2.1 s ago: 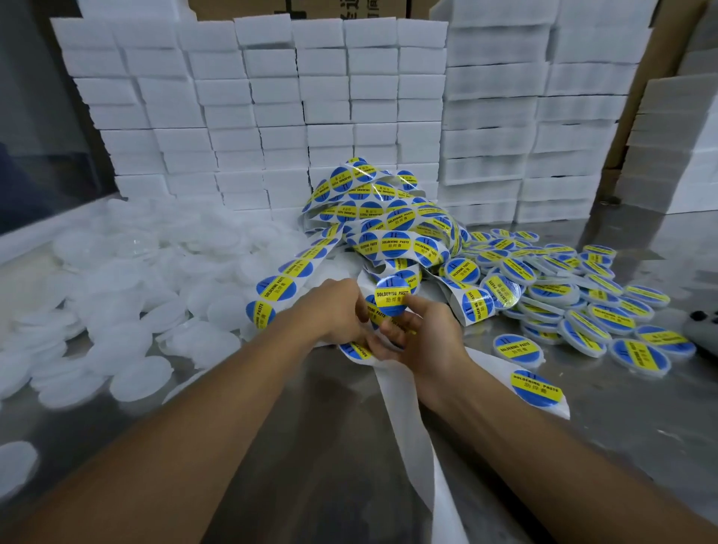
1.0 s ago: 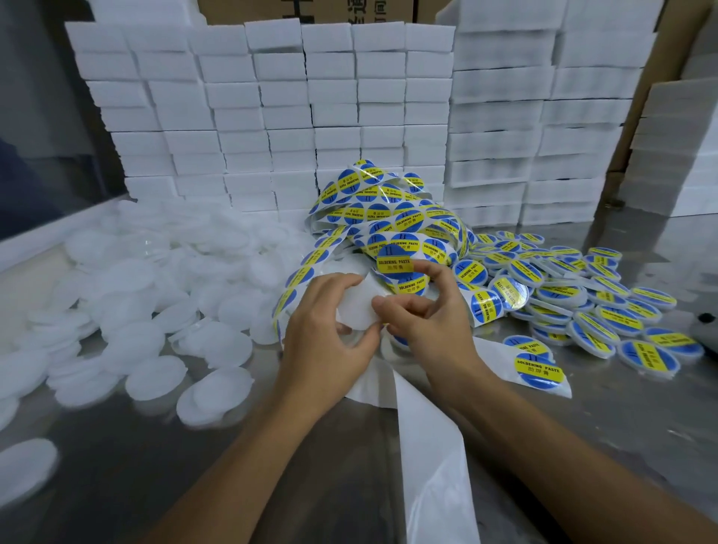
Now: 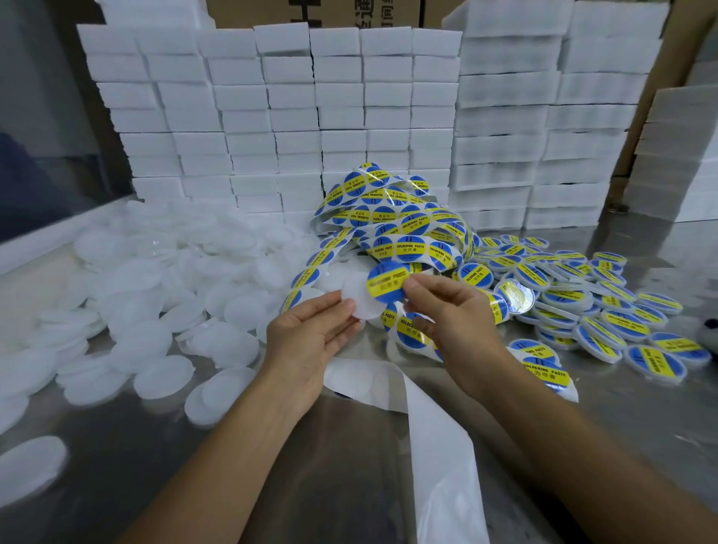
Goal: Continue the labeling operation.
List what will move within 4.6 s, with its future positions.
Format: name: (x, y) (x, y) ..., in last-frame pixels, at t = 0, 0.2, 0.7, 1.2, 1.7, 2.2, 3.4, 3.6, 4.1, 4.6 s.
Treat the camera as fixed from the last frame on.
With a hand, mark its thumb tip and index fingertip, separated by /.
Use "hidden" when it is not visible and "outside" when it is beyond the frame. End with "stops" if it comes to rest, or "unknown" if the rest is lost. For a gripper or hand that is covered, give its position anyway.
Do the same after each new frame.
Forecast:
round blue and yellow label: (388, 282) (374, 295) (372, 297) (382, 305) (383, 293) (393, 323) (400, 287) (473, 265) hidden hidden
white round plastic lid: (366, 294) (370, 296) (371, 298) (379, 305) (379, 293) (389, 315) (397, 290) (473, 266) hidden hidden
long label strip with white backing: (408, 393) (408, 393) (408, 393) (408, 393) (408, 393) (408, 393) (408, 393) (389, 421) (390, 416) (389, 366)
left hand: (352, 306)/(346, 297) (356, 303)/(349, 295) (359, 304)/(353, 297) (371, 312)/(366, 296) (374, 310)/(370, 306) (385, 314)/(384, 318) (346, 318)/(355, 308) (354, 362)/(373, 361) (377, 400)/(382, 399) (346, 312)/(363, 311)
right hand: (404, 283)/(402, 280) (393, 293)/(391, 290) (390, 294)/(389, 291) (390, 297)/(397, 312) (377, 303)/(381, 278) (386, 297)/(392, 320) (400, 294)/(404, 264) (468, 270)/(491, 254) (516, 268)/(553, 257) (451, 267)/(446, 266)

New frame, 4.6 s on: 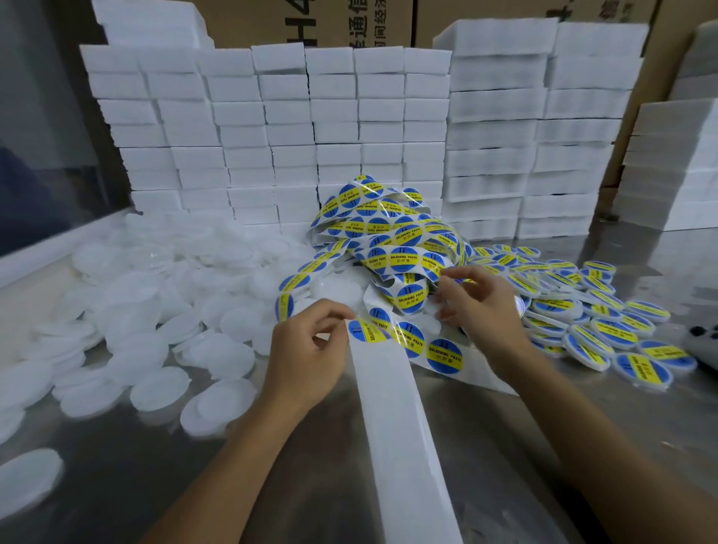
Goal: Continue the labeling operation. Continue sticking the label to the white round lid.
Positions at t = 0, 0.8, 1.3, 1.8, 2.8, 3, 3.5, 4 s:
round blue and yellow label: (367, 331) (363, 313) (430, 283) (438, 273) (404, 279) (401, 281) (387, 284) (402, 291)
round blue and yellow label: (285, 305) (280, 302) (273, 307) (270, 301) (252, 303) (250, 323) (248, 329) (255, 336)
long label strip with white backing: (381, 376) (372, 378) (370, 385) (378, 392) (375, 418) (377, 422) (367, 428) (374, 417)
short strip of blue and yellow labels: (473, 367) (473, 367) (473, 367) (473, 367) (425, 406) (424, 406) (410, 413) (416, 408)
left hand: (340, 323)/(357, 322) (361, 336)/(357, 305) (356, 356)/(351, 325) (367, 366)/(374, 324) (356, 369)/(384, 311) (360, 365)/(392, 329) (350, 359)/(360, 345) (365, 364)/(370, 327)
right hand: (442, 277)/(438, 277) (371, 324)/(368, 317) (442, 282)/(443, 282) (432, 317)/(439, 271) (385, 344)/(401, 276) (380, 348)/(398, 275) (369, 368)/(370, 289) (389, 331)/(399, 276)

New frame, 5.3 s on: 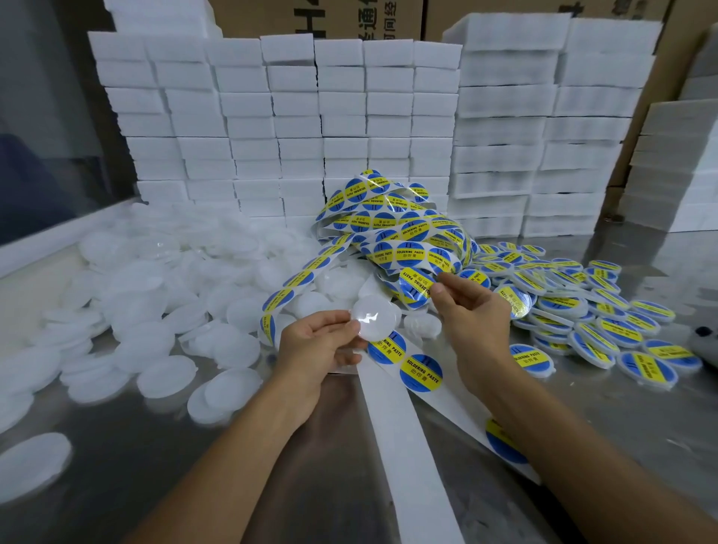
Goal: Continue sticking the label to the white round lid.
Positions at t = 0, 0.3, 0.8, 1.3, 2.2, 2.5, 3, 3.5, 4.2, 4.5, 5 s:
round blue and yellow label: (417, 282) (416, 280) (410, 285) (374, 309) (373, 314) (373, 315) (378, 318) (381, 310) (385, 325) (391, 325) (371, 322)
white round plastic lid: (375, 317) (373, 316) (372, 315) (372, 314) (371, 316) (372, 316) (377, 319) (380, 311) (384, 326) (390, 326) (371, 323)
left hand: (359, 326)/(355, 318) (356, 323)/(354, 316) (354, 322)/(351, 316) (357, 318)/(356, 314) (358, 320)/(354, 316) (358, 320)/(352, 318) (362, 323)/(358, 319) (364, 323)/(361, 314) (375, 324)/(379, 309) (381, 331)/(385, 313) (354, 315)/(359, 305)
right hand: (434, 284)/(440, 269) (428, 282)/(432, 274) (421, 283)/(418, 284) (390, 305)/(390, 301) (386, 310)/(389, 309) (388, 311)/(389, 310) (390, 316)/(392, 320) (375, 315)/(385, 293) (386, 302)/(397, 324) (378, 309)/(402, 331) (366, 335)/(376, 306)

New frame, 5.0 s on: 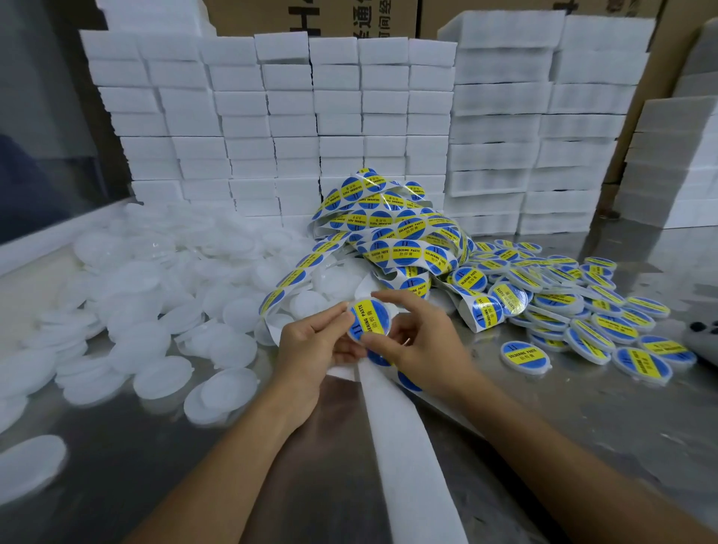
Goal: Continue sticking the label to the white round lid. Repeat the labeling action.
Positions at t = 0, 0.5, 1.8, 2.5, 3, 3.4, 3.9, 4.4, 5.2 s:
round blue and yellow label: hidden hidden hidden (361, 303) (371, 305) (378, 309) (425, 291) (388, 299) (370, 314)
long label strip with white backing: (388, 406) (388, 406) (383, 391) (373, 361) (387, 368) (387, 368) (385, 368) (395, 374) (391, 383)
left hand: (351, 314)/(355, 304) (355, 320)/(357, 303) (363, 344)/(365, 324) (356, 323)/(336, 292) (366, 330)/(365, 301) (366, 340)/(373, 308) (361, 343)/(367, 314) (375, 336)/(368, 326) (359, 319)/(362, 319)
right hand: (363, 334)/(372, 304) (368, 322)/(382, 304) (497, 266)/(527, 252) (368, 310)/(373, 300) (370, 323)/(373, 296) (384, 306)/(382, 316) (435, 292)/(420, 282) (396, 288)/(392, 291) (385, 300)/(386, 312)

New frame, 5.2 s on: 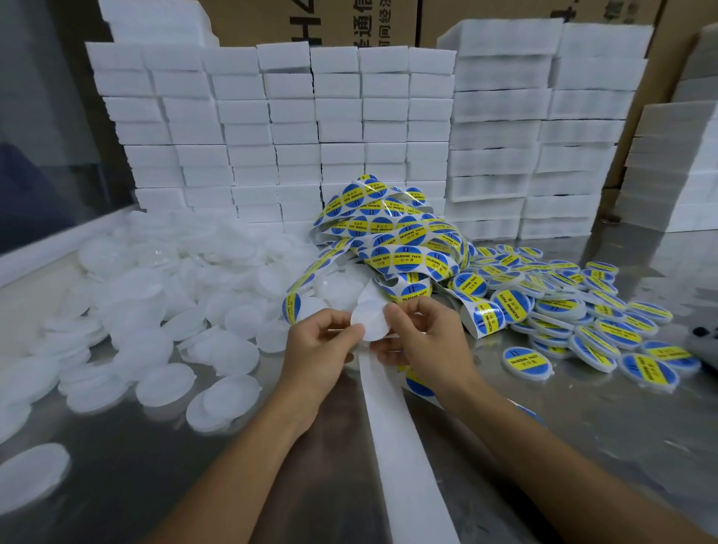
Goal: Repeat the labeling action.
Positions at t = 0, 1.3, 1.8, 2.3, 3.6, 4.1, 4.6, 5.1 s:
round blue and yellow label: (371, 321) (371, 314) (366, 310) (391, 282) (368, 314) (364, 318) (370, 322) (374, 314)
white round plastic lid: hidden hidden hidden (336, 326) (358, 322) (361, 321) (369, 323) (373, 317)
left hand: (361, 325)/(364, 325) (256, 328)/(227, 319) (257, 351)/(240, 344) (339, 341)/(343, 303) (346, 322)/(344, 314) (348, 322)/(346, 315) (354, 323)/(350, 311) (370, 324)/(357, 321)
right hand: (387, 307)/(388, 319) (388, 311)/(381, 316) (387, 307)/(379, 318) (367, 319)/(386, 292) (377, 315)/(379, 324) (374, 321)/(374, 329) (374, 319)/(380, 337) (370, 322)/(378, 309)

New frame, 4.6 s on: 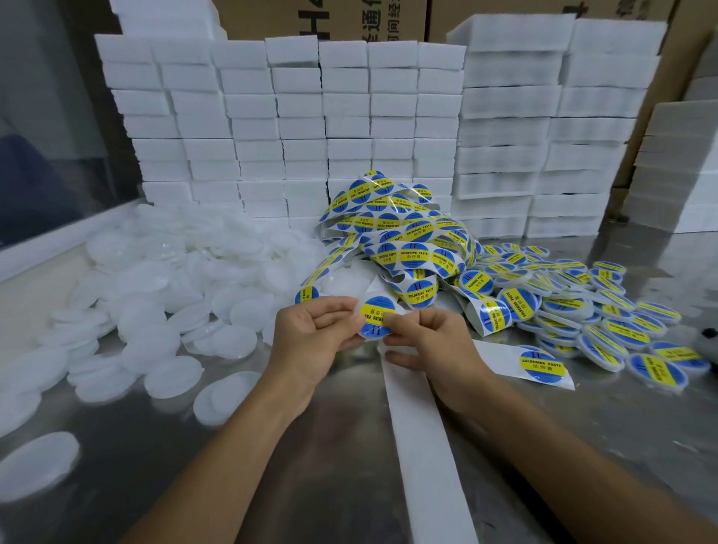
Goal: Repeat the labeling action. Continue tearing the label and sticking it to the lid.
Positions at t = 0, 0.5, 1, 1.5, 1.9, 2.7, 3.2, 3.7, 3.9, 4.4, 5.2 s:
round blue and yellow label: (377, 317) (382, 310) (390, 322) (389, 331) (364, 331) (378, 310) (371, 317) hidden hidden hidden hidden
white round plastic lid: (376, 319) (380, 312) (387, 324) (388, 331) (364, 332) (377, 313) (371, 320) hidden hidden hidden hidden
long label strip with white backing: (407, 388) (407, 388) (407, 388) (407, 388) (407, 388) (407, 388) (400, 391) (383, 381) (384, 379) (384, 383) (431, 355)
left hand: (361, 319)/(358, 306) (378, 320)/(365, 316) (380, 319)/(382, 309) (385, 328)/(386, 315) (350, 315)/(356, 315) (341, 332)/(353, 312) (384, 346)/(382, 341) (368, 351)/(351, 358) (370, 351)/(353, 358) (376, 345)/(368, 350) (375, 304)/(384, 297)
right hand: (381, 315)/(387, 333) (377, 317)/(385, 305) (379, 308)/(397, 330) (391, 300)/(408, 337) (356, 346)/(373, 319) (386, 317)/(379, 327) (386, 315)/(380, 306) (505, 267)/(509, 252) (499, 269)/(504, 258) (372, 308)/(380, 305) (381, 325)/(373, 321)

